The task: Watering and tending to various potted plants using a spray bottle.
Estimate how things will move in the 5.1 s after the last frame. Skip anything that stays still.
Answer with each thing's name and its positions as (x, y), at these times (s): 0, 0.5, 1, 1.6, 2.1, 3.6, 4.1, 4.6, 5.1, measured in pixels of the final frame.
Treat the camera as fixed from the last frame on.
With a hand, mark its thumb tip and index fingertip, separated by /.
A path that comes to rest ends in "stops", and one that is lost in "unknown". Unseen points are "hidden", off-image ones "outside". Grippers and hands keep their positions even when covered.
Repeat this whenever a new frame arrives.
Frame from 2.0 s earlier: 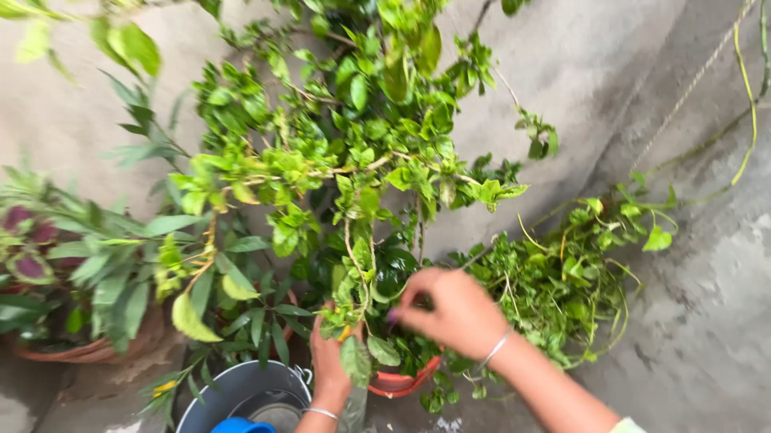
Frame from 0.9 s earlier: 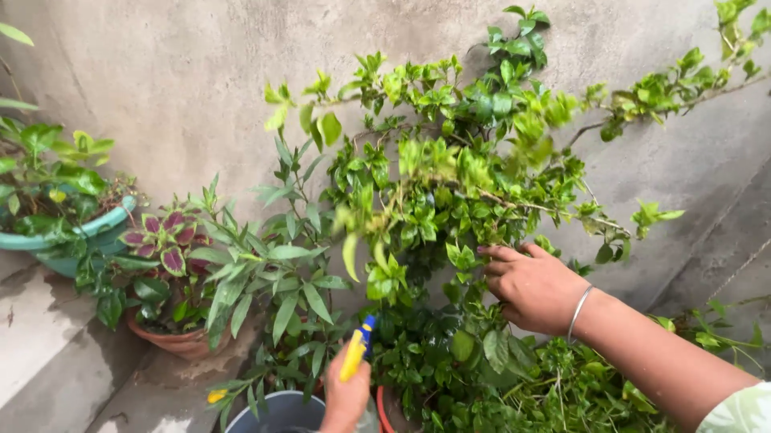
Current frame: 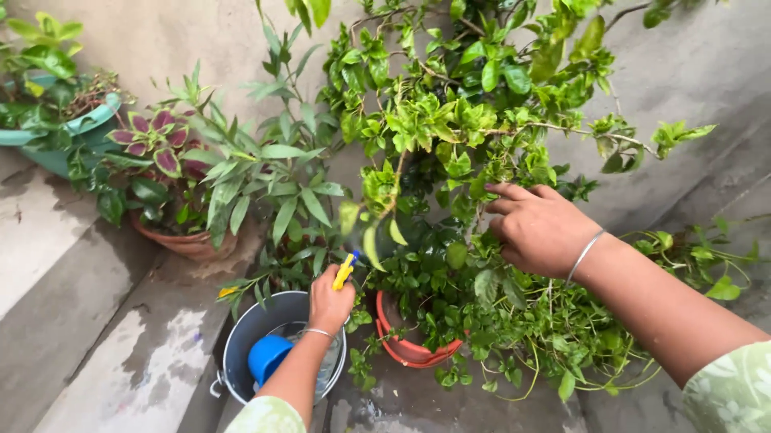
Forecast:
clear spray bottle with yellow and blue trigger head: (336, 313) (322, 318) (339, 293) (352, 253) (378, 238) (375, 160) (429, 56) (563, 4) outside
left hand: (344, 279)/(344, 271) (336, 270)/(329, 269) (345, 256)/(348, 246) (359, 220)/(362, 205) (384, 238)/(397, 220) (386, 169)/(400, 143) (437, 67)/(446, 36) (562, 15)/(582, 6) outside
right hand: (511, 251)/(497, 232) (519, 261)/(510, 244) (530, 258)/(524, 248) (501, 218)/(470, 201) (502, 214)/(490, 200) (611, 66)/(630, 53) (529, 33)/outside (615, 12)/outside outside

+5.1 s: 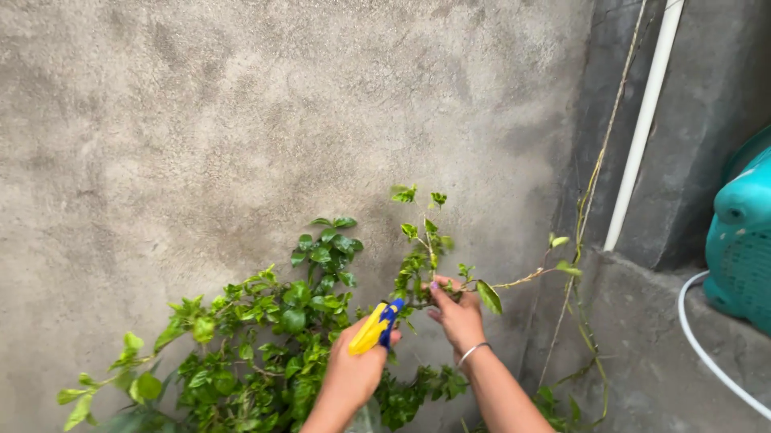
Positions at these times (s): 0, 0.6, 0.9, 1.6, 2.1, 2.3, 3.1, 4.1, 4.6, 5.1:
clear spray bottle with yellow and blue trigger head: (372, 349) (407, 347) (411, 342) (398, 337) (356, 373) (319, 388) outside outside outside outside
left hand: (378, 349)/(390, 334) (407, 353)/(418, 347) (414, 353)/(432, 326) (407, 326)/(416, 321) (361, 303)/(373, 293) (324, 333)/(336, 311) (196, 404)/(209, 382) (288, 374)/(213, 347) (119, 402)/(121, 405) outside
right hand: (432, 288)/(431, 282) (420, 284)/(421, 277) (417, 280)/(420, 279) (403, 295)/(410, 288) (416, 278)/(417, 260) (418, 272)/(427, 302) (294, 353)/(283, 327) (217, 401)/(225, 362) (203, 430)/(223, 429) outside

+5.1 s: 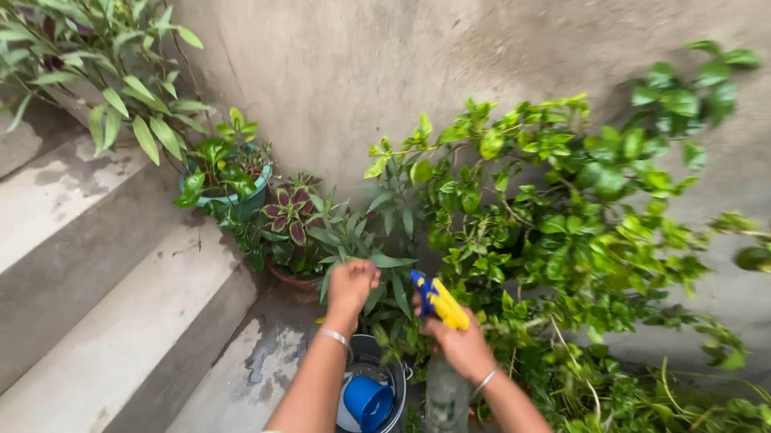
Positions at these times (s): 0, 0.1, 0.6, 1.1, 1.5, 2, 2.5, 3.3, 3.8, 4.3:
clear spray bottle with yellow and blue trigger head: (445, 355) (441, 372) (412, 353) (414, 364) (425, 358) (465, 353) (476, 353) (388, 364) (370, 364) (367, 358)
grey bucket with a blue mug: (365, 385) (365, 385) (365, 385) (358, 384) (386, 412) hidden hidden hidden hidden (439, 368)
left hand: (373, 270)/(376, 270) (358, 314)/(360, 311) (344, 423)/outside (346, 415)/(349, 426) (391, 423)/(397, 430) unknown
right hand: (428, 324)/(420, 313) (418, 353)/(418, 347) (393, 351)/(398, 339) (396, 358)/(398, 349) (405, 350)/(407, 341) (446, 353)/(447, 345) (459, 363)/(461, 346) (385, 366)/(390, 352) (358, 370)/(368, 363) (352, 355)/(365, 350)

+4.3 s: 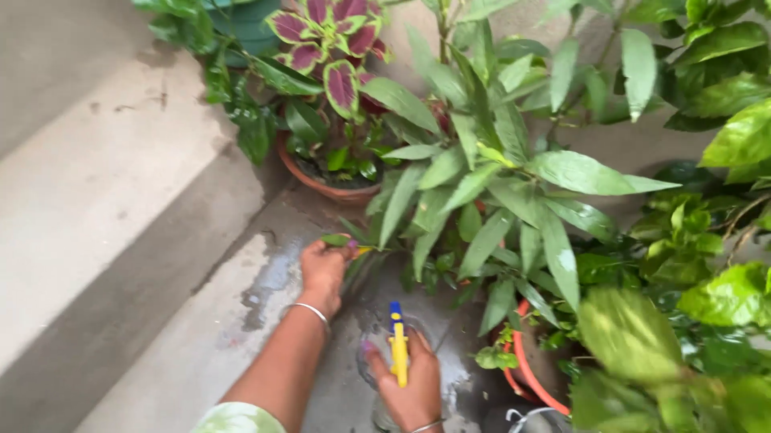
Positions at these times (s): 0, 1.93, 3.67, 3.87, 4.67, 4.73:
clear spray bottle with yellow and blue trigger head: (396, 358) (473, 334) hidden hidden hidden (544, 273)
left hand: (356, 248)/(350, 238) (429, 217)/(432, 186) (448, 250)/(449, 240) (398, 248)/(411, 219) (413, 178)/(411, 145) (417, 166)/(413, 135)
right hand: (370, 347)/(394, 342) (458, 348)/(466, 337) unknown

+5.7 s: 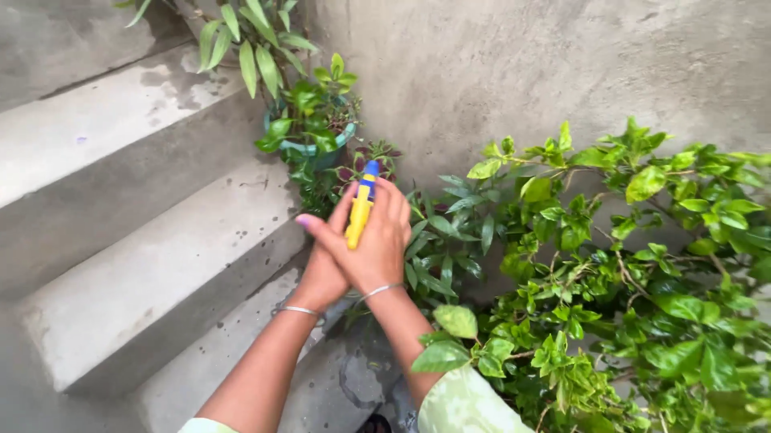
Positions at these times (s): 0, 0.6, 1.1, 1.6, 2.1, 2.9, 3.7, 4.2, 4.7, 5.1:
clear spray bottle with yellow and blue trigger head: (360, 216) (290, 262) (299, 284) (338, 270) (344, 265) (343, 269) (375, 248) (456, 258) (456, 310) (463, 308)
left hand: (376, 238)/(356, 183) (318, 231)/(322, 224) (337, 259)/(334, 250) (367, 257)/(354, 230) (371, 249)/(350, 247) (385, 256)/(365, 252) (417, 210)/(394, 208) (459, 249)/(436, 210) (396, 195)/(385, 203) (414, 193)/(404, 199)
right hand: (307, 222)/(376, 182) (384, 227)/(377, 192) (422, 220)/(424, 204) (463, 211)/(467, 196) (460, 212)/(463, 200) (453, 211)/(451, 200) (425, 280)/(440, 224) (441, 243)/(456, 217) (438, 300)/(438, 277) (443, 262)/(451, 249)

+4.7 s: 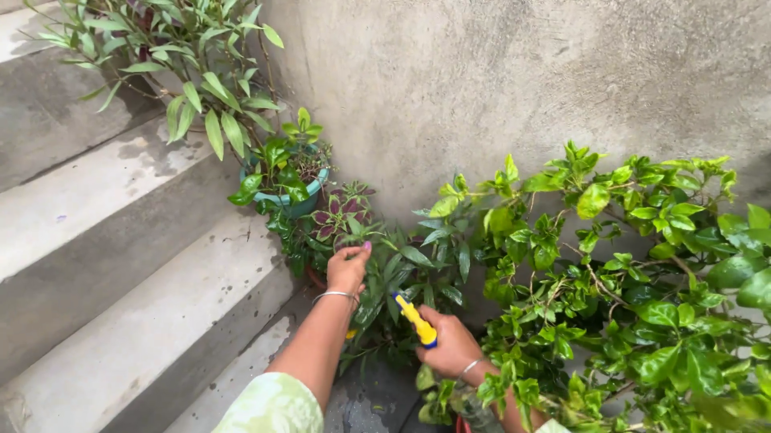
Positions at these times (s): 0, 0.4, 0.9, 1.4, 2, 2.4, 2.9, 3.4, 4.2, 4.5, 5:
clear spray bottle with yellow and blue trigger head: (440, 355) (445, 353) (462, 341) (434, 313) (347, 286) (315, 240) (301, 240) (333, 267) (359, 283) (372, 292) (361, 291)
left hand: (372, 246)/(364, 254) (390, 241)/(382, 247) (386, 240)/(372, 241) (408, 253)/(408, 253) (303, 223)/(296, 225) (289, 193)/(270, 183) (297, 188)/(299, 184) (301, 188)/(308, 186) (321, 204)/(324, 204) (323, 210)/(326, 210) (322, 217)/(324, 217)
right hand: (421, 348)/(419, 324) (419, 310)/(427, 296) (452, 333)/(455, 321) (425, 325)/(429, 308) (344, 297)/(347, 273) (303, 252)/(312, 239) (285, 222)/(300, 213) (319, 252)/(333, 245) (355, 292)/(359, 277) (367, 303)/(366, 292) (357, 298)/(358, 292)

